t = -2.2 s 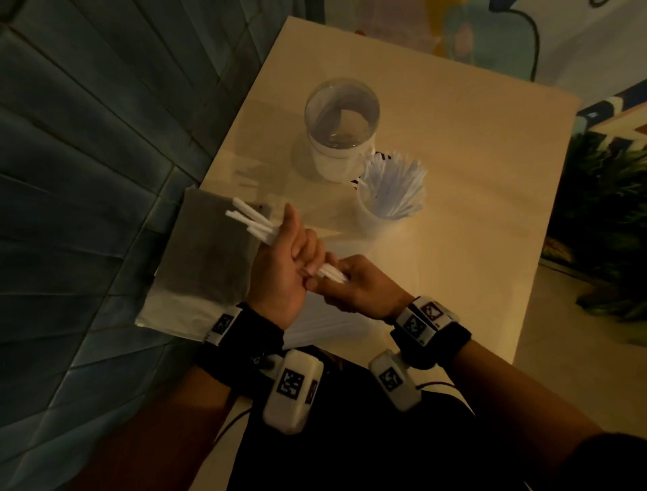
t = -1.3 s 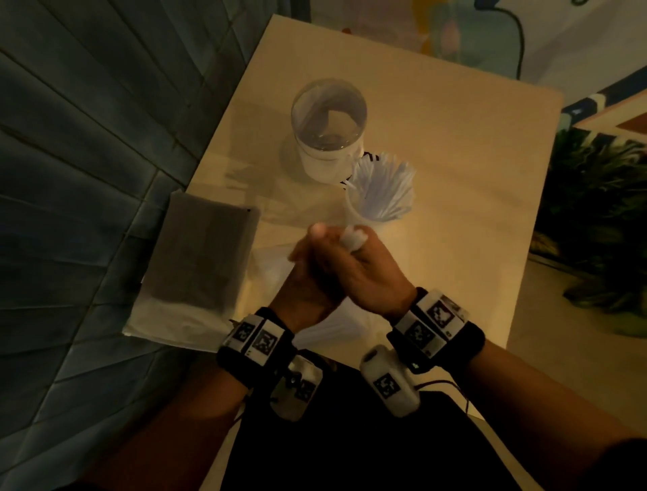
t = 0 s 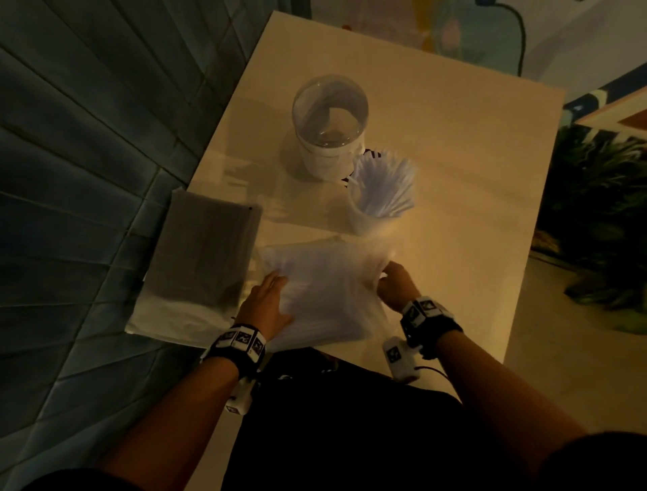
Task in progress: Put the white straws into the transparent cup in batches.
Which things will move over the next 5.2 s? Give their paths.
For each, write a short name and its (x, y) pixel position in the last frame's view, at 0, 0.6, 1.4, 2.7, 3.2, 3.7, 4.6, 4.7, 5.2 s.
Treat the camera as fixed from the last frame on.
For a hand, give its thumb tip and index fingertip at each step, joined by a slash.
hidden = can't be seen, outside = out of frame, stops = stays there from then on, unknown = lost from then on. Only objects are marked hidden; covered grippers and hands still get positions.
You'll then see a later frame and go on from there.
bunch of white straws: hidden hidden hidden hidden hidden hidden (460, 259) (427, 261) (312, 278)
clear plastic bag of straws: (326, 292) (313, 294) (311, 296) (314, 299) (312, 304) (324, 309) (326, 307) (317, 315) (317, 315)
left hand: (293, 318)/(285, 276) (294, 318)/(285, 280) (298, 313)/(286, 276) (297, 313)/(283, 278) (304, 307)/(290, 278) (297, 317)/(282, 284) (292, 313)/(282, 281) (298, 294)/(288, 270) (272, 229)/(298, 234)
right hand: (368, 282)/(363, 270) (358, 281)/(351, 261) (338, 275)/(342, 262) unknown

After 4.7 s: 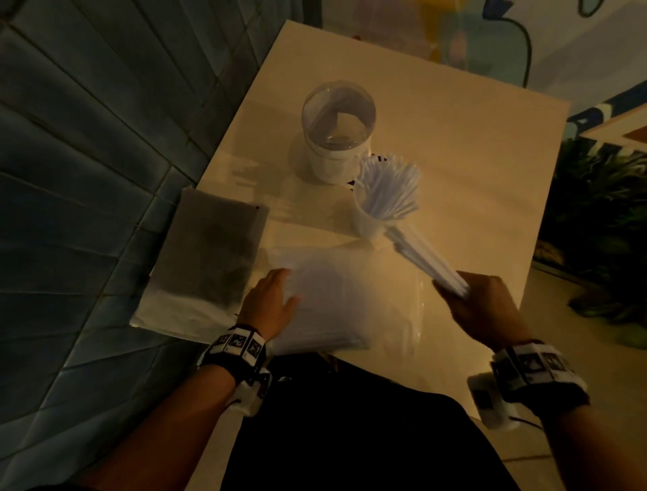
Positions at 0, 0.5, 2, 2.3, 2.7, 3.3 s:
bunch of white straws: (430, 262) (316, 275) (441, 114) (350, 206) (428, 124) hidden
left hand: (301, 293)/(292, 269) (280, 223)/(304, 230) (280, 235)/(311, 249) (282, 226)/(329, 227) (290, 248)/(307, 260) (286, 276)/(293, 280)
right hand: (436, 286)/(452, 303) (336, 288)/(344, 291) (376, 129)/(387, 162) (307, 214)/(325, 238) (382, 128)/(385, 153) (432, 119)/(434, 133)

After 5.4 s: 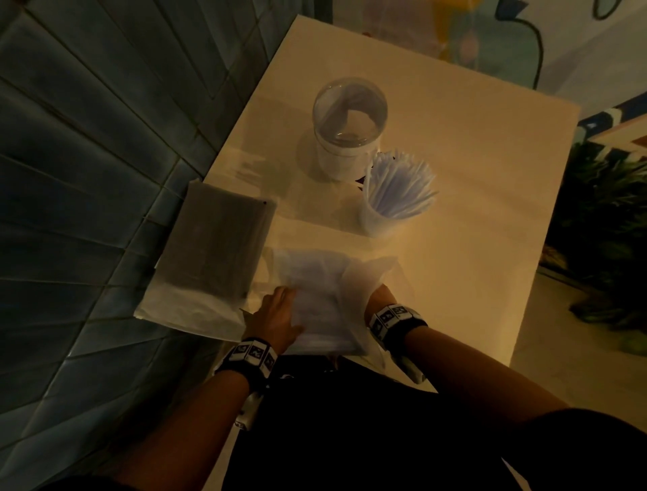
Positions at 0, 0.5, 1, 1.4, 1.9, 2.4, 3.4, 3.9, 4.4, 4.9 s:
bunch of white straws: hidden hidden hidden (418, 312) (469, 276) (278, 234) (350, 237) (368, 236) (452, 144) hidden
clear plastic bag of straws: (329, 302) (333, 300) (336, 301) (343, 303) (348, 314) stops
left hand: (304, 328)/(296, 292) (305, 324)/(296, 289) (304, 323)/(295, 290) (306, 320)/(294, 291) (322, 313)/(303, 278) (320, 207)/(317, 250) unknown

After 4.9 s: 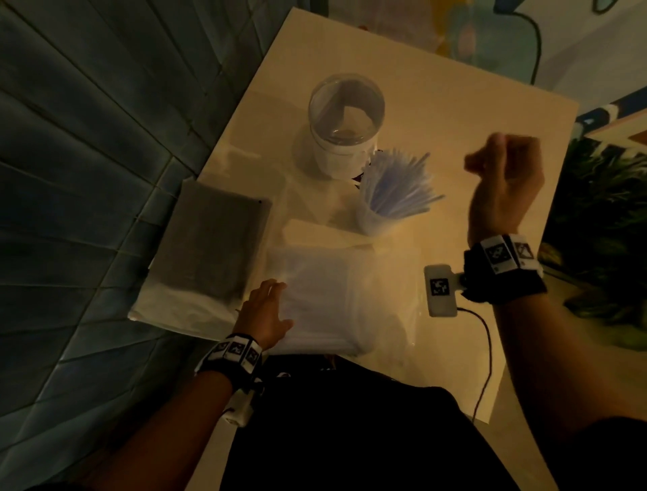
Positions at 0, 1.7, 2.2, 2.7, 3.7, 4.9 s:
bunch of white straws: hidden hidden hidden hidden (360, 277) (366, 253)
clear plastic bag of straws: (332, 300) (321, 298) (322, 298) (333, 302) (335, 315) (335, 315)
left hand: (292, 320)/(283, 283) (291, 321)/(282, 286) (291, 322)/(282, 288) (295, 323)/(284, 292) (280, 230)/(314, 236) (347, 274)/(349, 286)
right hand: (496, 134)/(492, 144) (335, 268)/(345, 262) (345, 283)/(357, 264) (377, 303)/(382, 290) (403, 293)/(409, 299) (335, 250)/(336, 255)

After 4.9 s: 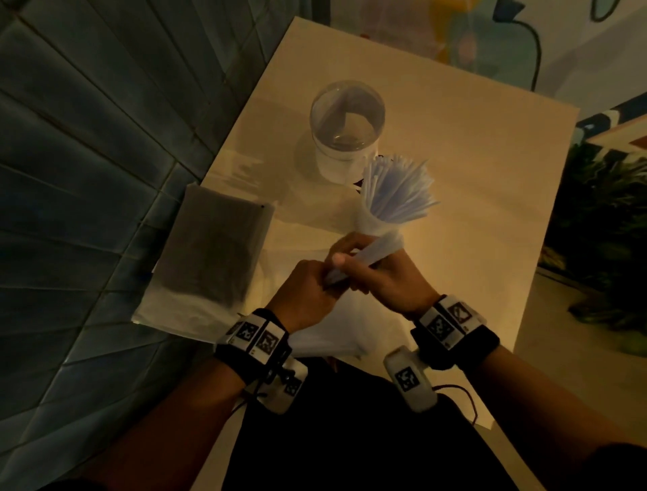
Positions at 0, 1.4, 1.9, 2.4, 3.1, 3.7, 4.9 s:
bunch of white straws: hidden hidden hidden hidden (434, 285) (443, 155) hidden
clear plastic bag of straws: (341, 319) (334, 302) (324, 305) (334, 302) (335, 307) (335, 307) (331, 301)
left hand: (348, 278)/(350, 290) (297, 337)/(280, 296) (296, 334)/(282, 288) (295, 331)/(279, 300) (327, 263)/(323, 260) (319, 267)/(315, 261) (296, 334)/(291, 295)
right hand: (336, 254)/(337, 259) (401, 306)/(386, 298) (351, 315)/(351, 278) (387, 304)/(391, 305) (444, 303)/(450, 313) (408, 140)/(408, 174) (387, 294)/(375, 286)

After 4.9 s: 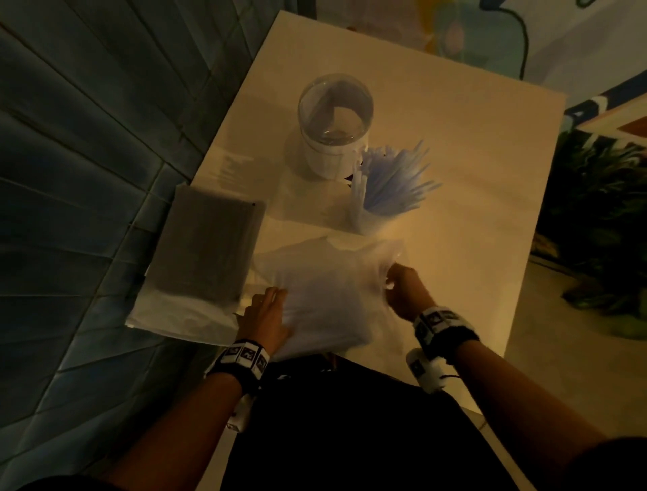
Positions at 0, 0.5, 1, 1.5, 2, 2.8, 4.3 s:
bunch of white straws: hidden hidden hidden (419, 300) (418, 275) (383, 289) hidden
clear plastic bag of straws: (326, 297) (325, 303) (330, 300) (333, 299) (340, 290) stops
left hand: (292, 331)/(286, 293) (293, 330)/(290, 294) (297, 328)/(286, 291) (298, 323)/(284, 288) (317, 272)/(308, 251) (323, 234)/(343, 231) (343, 277)/(324, 240)

